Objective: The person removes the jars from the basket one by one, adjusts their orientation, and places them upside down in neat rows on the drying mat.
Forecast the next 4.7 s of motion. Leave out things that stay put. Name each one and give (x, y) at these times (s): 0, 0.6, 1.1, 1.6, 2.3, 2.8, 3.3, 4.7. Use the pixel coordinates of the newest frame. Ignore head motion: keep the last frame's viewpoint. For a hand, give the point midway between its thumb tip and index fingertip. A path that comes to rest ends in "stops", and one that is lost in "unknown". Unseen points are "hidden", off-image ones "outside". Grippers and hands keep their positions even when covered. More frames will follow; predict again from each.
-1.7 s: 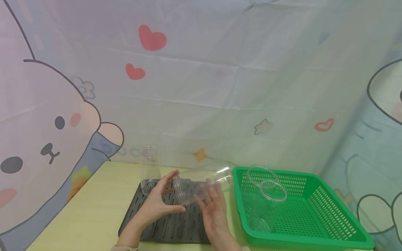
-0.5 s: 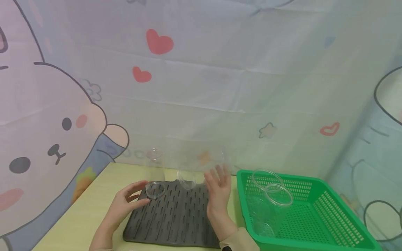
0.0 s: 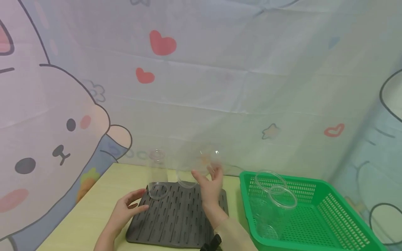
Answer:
wide clear plastic jar: (199, 166) (192, 173) (185, 180) (182, 182) stops
left hand: (149, 191) (148, 196) (149, 198) (149, 198) (149, 199) (149, 199) (149, 198) (157, 187)
right hand: (202, 162) (194, 168) (189, 173) (187, 174) (185, 175) (185, 174) (188, 175) (200, 169)

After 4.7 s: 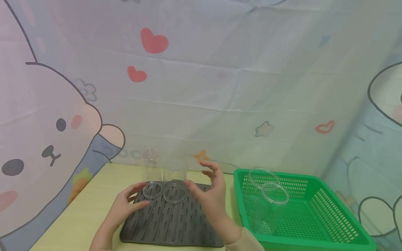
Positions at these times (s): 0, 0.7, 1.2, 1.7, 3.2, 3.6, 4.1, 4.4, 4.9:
right hand: (193, 168) (243, 160) (269, 161) (284, 163) (272, 183) (272, 186) (269, 205) (263, 204) (263, 202)

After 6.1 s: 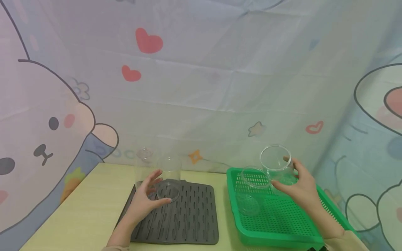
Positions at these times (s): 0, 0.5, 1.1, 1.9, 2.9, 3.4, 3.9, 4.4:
tall clear plastic jar: (280, 172) (254, 167) (232, 181) (220, 189) (218, 190) (215, 188) (210, 182) (211, 179)
left hand: (167, 180) (184, 183) (191, 184) (194, 186) (194, 187) (191, 185) (185, 181) (186, 181)
right hand: (271, 167) (248, 162) (222, 175) (210, 186) (208, 188) (205, 189) (237, 170) (238, 173)

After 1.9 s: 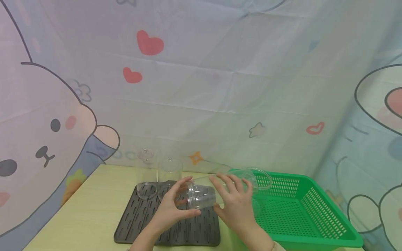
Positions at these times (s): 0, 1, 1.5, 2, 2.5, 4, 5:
tall clear plastic jar: (221, 190) (219, 192) (216, 189) (211, 183) (213, 180) (217, 187) (217, 175)
left hand: (195, 187) (195, 188) (192, 186) (186, 182) (187, 182) (190, 185) (174, 180)
right hand: (211, 187) (209, 189) (206, 190) (238, 171) (239, 174) (226, 178) (226, 168)

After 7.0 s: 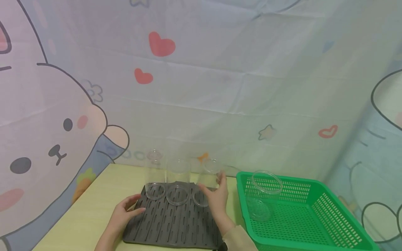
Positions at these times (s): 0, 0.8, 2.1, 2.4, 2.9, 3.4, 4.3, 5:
right hand: (209, 174) (206, 173) (208, 174) (211, 169) (234, 159) (255, 158) (273, 182) (266, 190)

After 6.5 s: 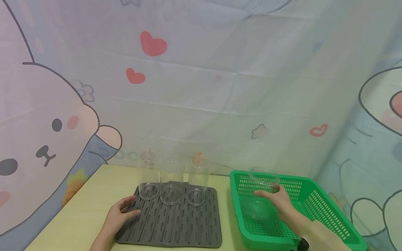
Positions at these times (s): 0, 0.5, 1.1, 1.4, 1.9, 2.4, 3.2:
wide clear plastic jar: (261, 194) (267, 186) (262, 168) (248, 172) (232, 186) (218, 192) (214, 194)
left hand: (140, 198) (142, 188) (155, 177) (170, 176) (189, 182) (193, 185) (195, 190)
right hand: (259, 183) (267, 175) (258, 169) (248, 171) (225, 180) (210, 189) (204, 195)

